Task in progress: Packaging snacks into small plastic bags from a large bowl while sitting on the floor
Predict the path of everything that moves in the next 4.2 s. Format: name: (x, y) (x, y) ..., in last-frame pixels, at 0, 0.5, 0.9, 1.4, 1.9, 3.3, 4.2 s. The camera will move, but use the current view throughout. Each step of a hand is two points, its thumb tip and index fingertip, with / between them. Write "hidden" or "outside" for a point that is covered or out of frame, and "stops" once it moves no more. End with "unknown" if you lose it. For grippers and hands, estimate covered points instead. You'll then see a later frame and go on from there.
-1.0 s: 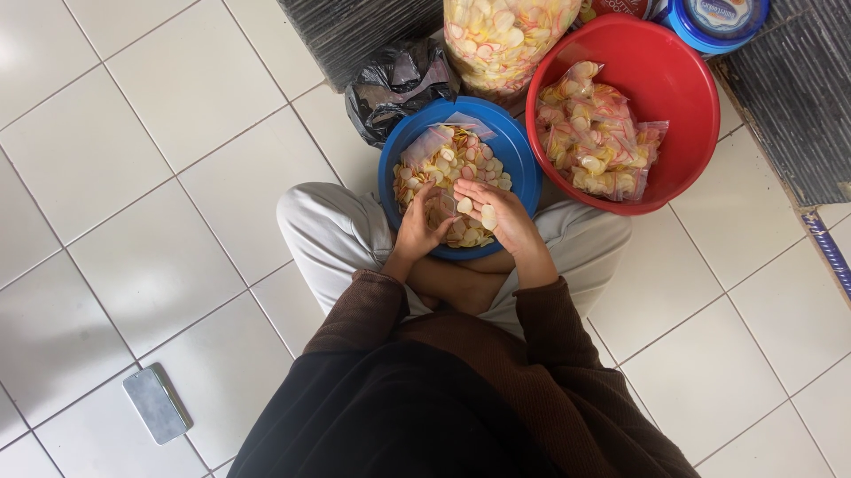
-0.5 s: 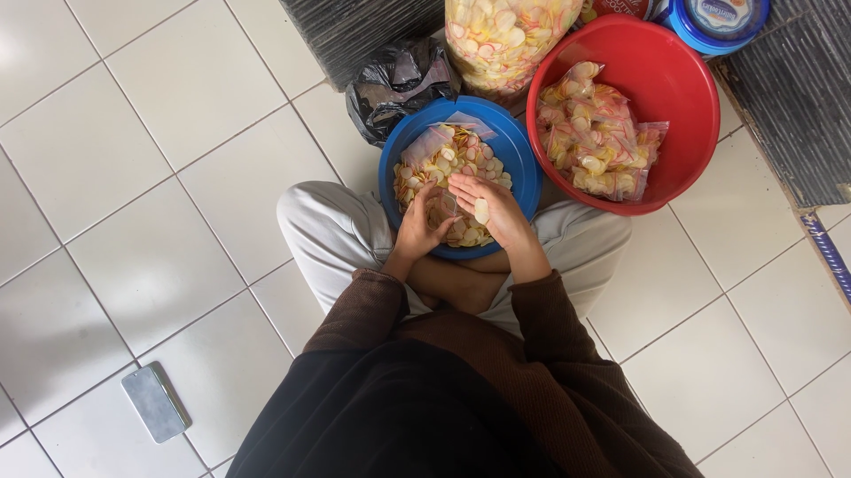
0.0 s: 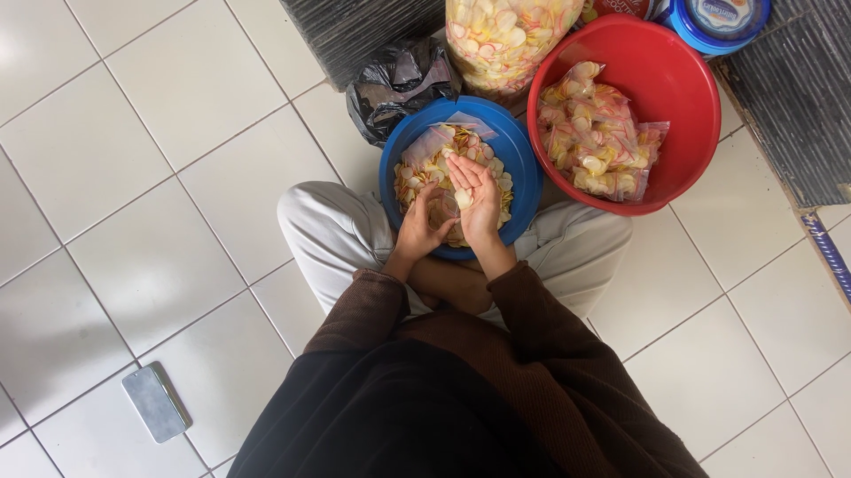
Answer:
handful of round crackers: hidden hidden hidden hidden (481, 198) (465, 197) (460, 203)
right hand: (490, 165)/(459, 153) (499, 175)/(459, 162) (495, 170)/(473, 159) (452, 172)/(464, 147) (477, 195)/(471, 180) (469, 192)/(468, 172) (460, 196)/(453, 181)

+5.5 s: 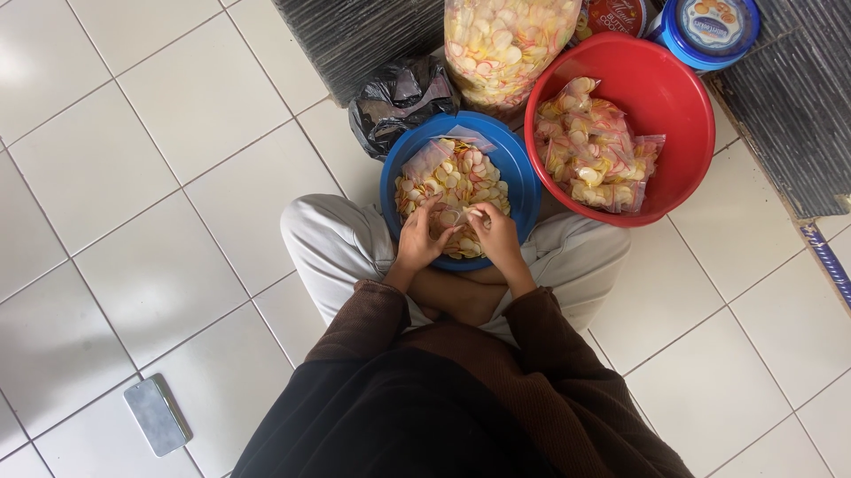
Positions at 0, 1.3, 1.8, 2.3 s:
small clear plastic bag: (447, 220) (445, 221) (442, 229) (467, 238)
left hand: (454, 227)/(440, 195) (455, 229)/(439, 194) (450, 227)/(441, 197) (472, 248)/(472, 238)
right hand: (468, 215)/(472, 208) (464, 212)/(452, 201) (456, 230)/(449, 221) (475, 232)/(483, 221)

